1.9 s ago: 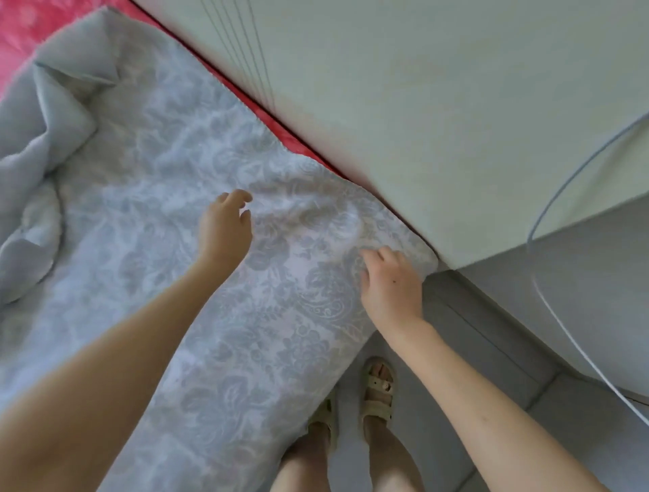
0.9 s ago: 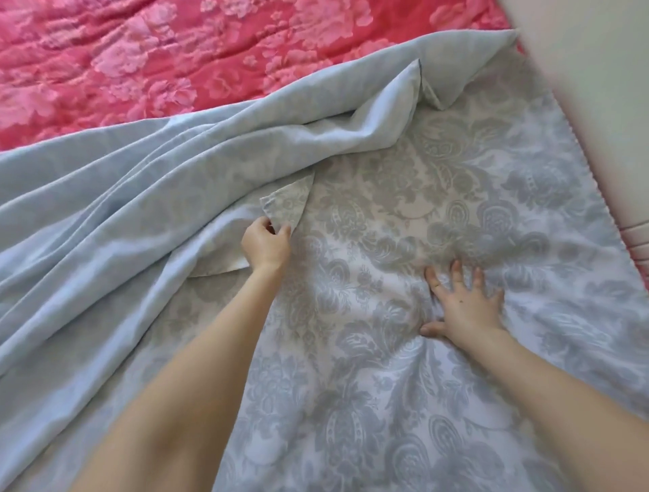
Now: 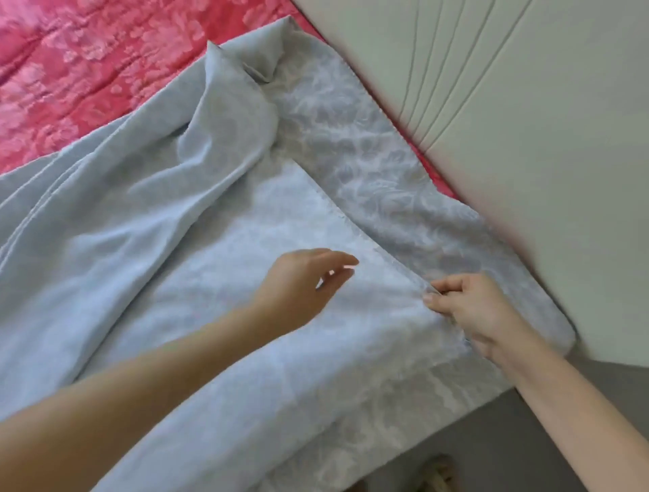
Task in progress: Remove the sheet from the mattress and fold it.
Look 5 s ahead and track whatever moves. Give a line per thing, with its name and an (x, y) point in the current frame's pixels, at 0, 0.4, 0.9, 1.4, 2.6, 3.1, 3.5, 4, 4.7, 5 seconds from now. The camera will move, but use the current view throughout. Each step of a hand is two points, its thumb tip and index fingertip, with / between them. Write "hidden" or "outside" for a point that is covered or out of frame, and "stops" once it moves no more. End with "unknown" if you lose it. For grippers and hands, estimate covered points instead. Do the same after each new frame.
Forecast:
light gray patterned bed sheet: (243, 254) (342, 325) (404, 328) (423, 323) (387, 263) (369, 238) (384, 230) (390, 241) (419, 289) (428, 269)
left hand: (347, 269)/(355, 262) (467, 297)/(503, 300) (525, 302)/(505, 303) (438, 276)/(436, 271) (444, 177)/(440, 178) (421, 175)/(419, 175) (433, 152)/(434, 153) (433, 170)/(424, 174) (462, 197)/(474, 172) (504, 336)/(519, 335)
right hand: (419, 302)/(418, 299) outside (524, 388)/(539, 341) (528, 375)/(541, 400) (551, 346)/(546, 326) (491, 250)/(483, 233) (500, 253)/(489, 232) (538, 323)/(545, 326) (573, 341)/(567, 333) (584, 433)/(582, 417)

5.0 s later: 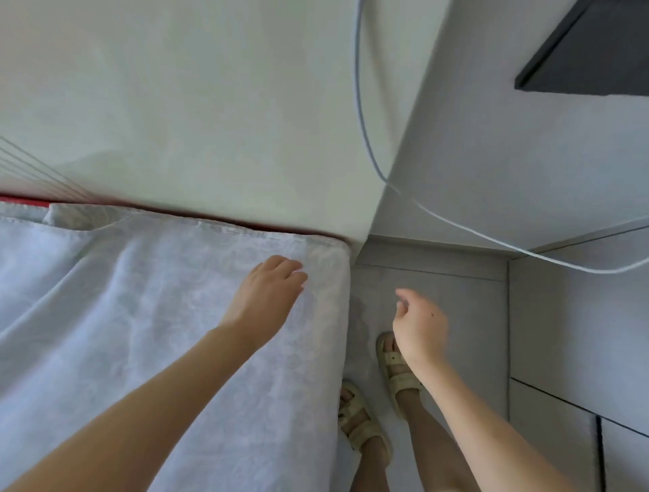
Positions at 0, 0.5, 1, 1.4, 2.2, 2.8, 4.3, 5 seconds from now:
light gray patterned bed sheet: (162, 325) (260, 348) (267, 344) (276, 358) hidden hidden hidden outside
left hand: (289, 297)/(295, 287) (309, 290)/(327, 275) (331, 272)/(330, 269) (316, 295)/(331, 287) outside unknown
right hand: (405, 298)/(400, 285) (353, 289)/(358, 257) (348, 288)/(353, 288) (422, 345)/(449, 347) outside unknown

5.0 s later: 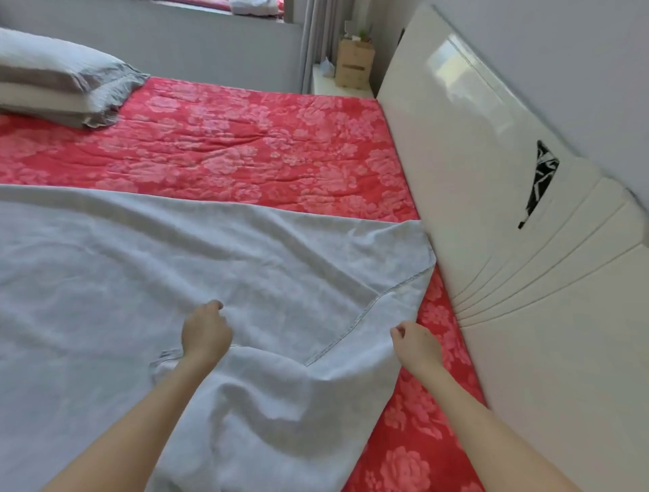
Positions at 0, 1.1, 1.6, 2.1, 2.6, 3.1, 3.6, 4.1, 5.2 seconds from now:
light gray patterned bed sheet: (203, 294) (314, 284) (320, 286) (318, 263) (325, 269) (302, 309) (228, 331) (131, 371) outside
left hand: (215, 320)/(215, 304) (305, 257)/(292, 249) (303, 257)/(290, 248) (302, 259)/(290, 250) (302, 259)/(291, 249) (294, 281)/(294, 282) (230, 383)/(220, 387) (197, 371)/(184, 391) outside
right hand: (396, 327)/(397, 339) (398, 237)/(416, 229) (413, 228)/(413, 227) (400, 195)/(401, 201) (387, 246)/(395, 238) (346, 325)/(338, 323) (292, 354)/(300, 355) (225, 379)/(209, 349) outside

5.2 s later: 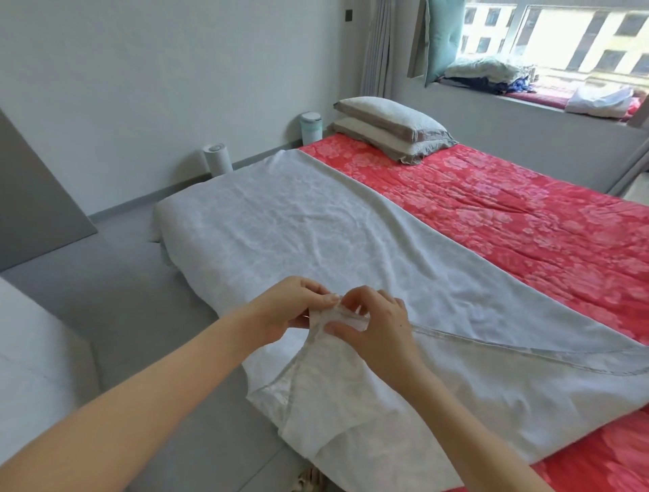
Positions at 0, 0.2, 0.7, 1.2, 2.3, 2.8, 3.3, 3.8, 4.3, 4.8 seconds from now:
light gray patterned bed sheet: (324, 269) (337, 266) (345, 249) (360, 262) (194, 216) (159, 169) (144, 138) (144, 165) (152, 157) (133, 163)
left hand: (341, 297)/(340, 306) (342, 290)/(341, 304) (369, 278)/(353, 302) (352, 291)/(343, 288) (12, 147)/(14, 156) (10, 112)/(12, 118) (28, 104)/(32, 108) (107, 168)/(107, 172) (123, 174)/(122, 177) (118, 209)/(120, 207)
right hand: (323, 323)/(341, 307) (330, 324)/(342, 326) (352, 289)/(359, 299) (414, 328)/(432, 329) (290, 104)/(292, 105) (220, 72)/(222, 74) (187, 60)/(192, 61) (145, 159)/(146, 151) (123, 177)/(131, 179) (121, 170)/(122, 171)

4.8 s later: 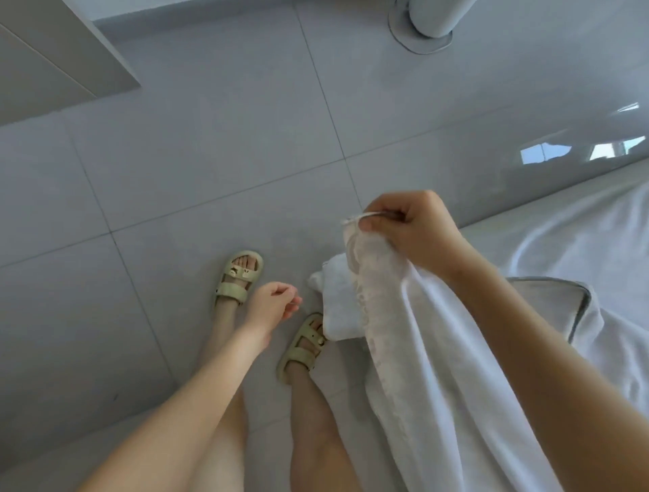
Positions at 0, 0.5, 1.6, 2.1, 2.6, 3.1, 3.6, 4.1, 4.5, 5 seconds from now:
light gray patterned bed sheet: (487, 355) (385, 287) (352, 218) (372, 239) (365, 239) (365, 250) (385, 277) (412, 270) (545, 388) outside
left hand: (290, 292)/(297, 294) (302, 265)/(305, 271) (310, 195)/(318, 194) (303, 184)/(312, 183) (302, 180)/(312, 184) (299, 262)/(311, 252) (303, 262)/(300, 266) (309, 234)/(304, 239) (382, 282)/(380, 291) outside
right hand: (359, 223)/(360, 226) (341, 234)/(340, 238) (307, 140)/(305, 134) (306, 182)/(307, 182) (309, 185)/(319, 183) (343, 231)/(339, 227) (333, 236)/(329, 236) (324, 226)/(328, 222) (397, 284)/(395, 284) outside/(607, 465)

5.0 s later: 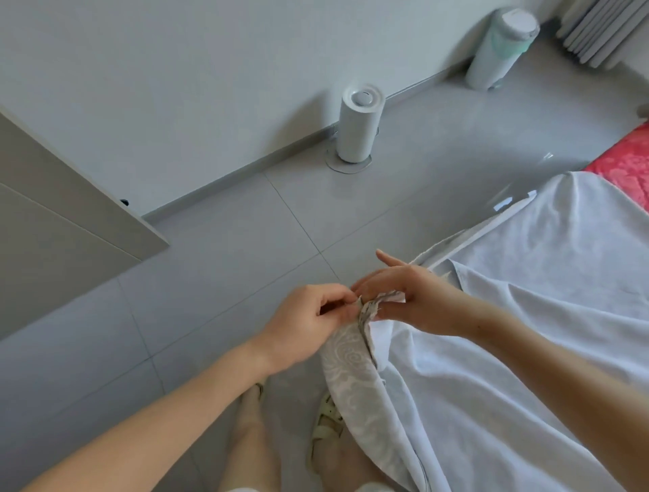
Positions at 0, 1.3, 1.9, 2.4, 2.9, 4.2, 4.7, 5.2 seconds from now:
light gray patterned bed sheet: (497, 365) hidden outside hidden hidden hidden hidden hidden
left hand: (361, 307)/(362, 314) (308, 273)/(326, 286) (453, 358)/(472, 431) outside unknown

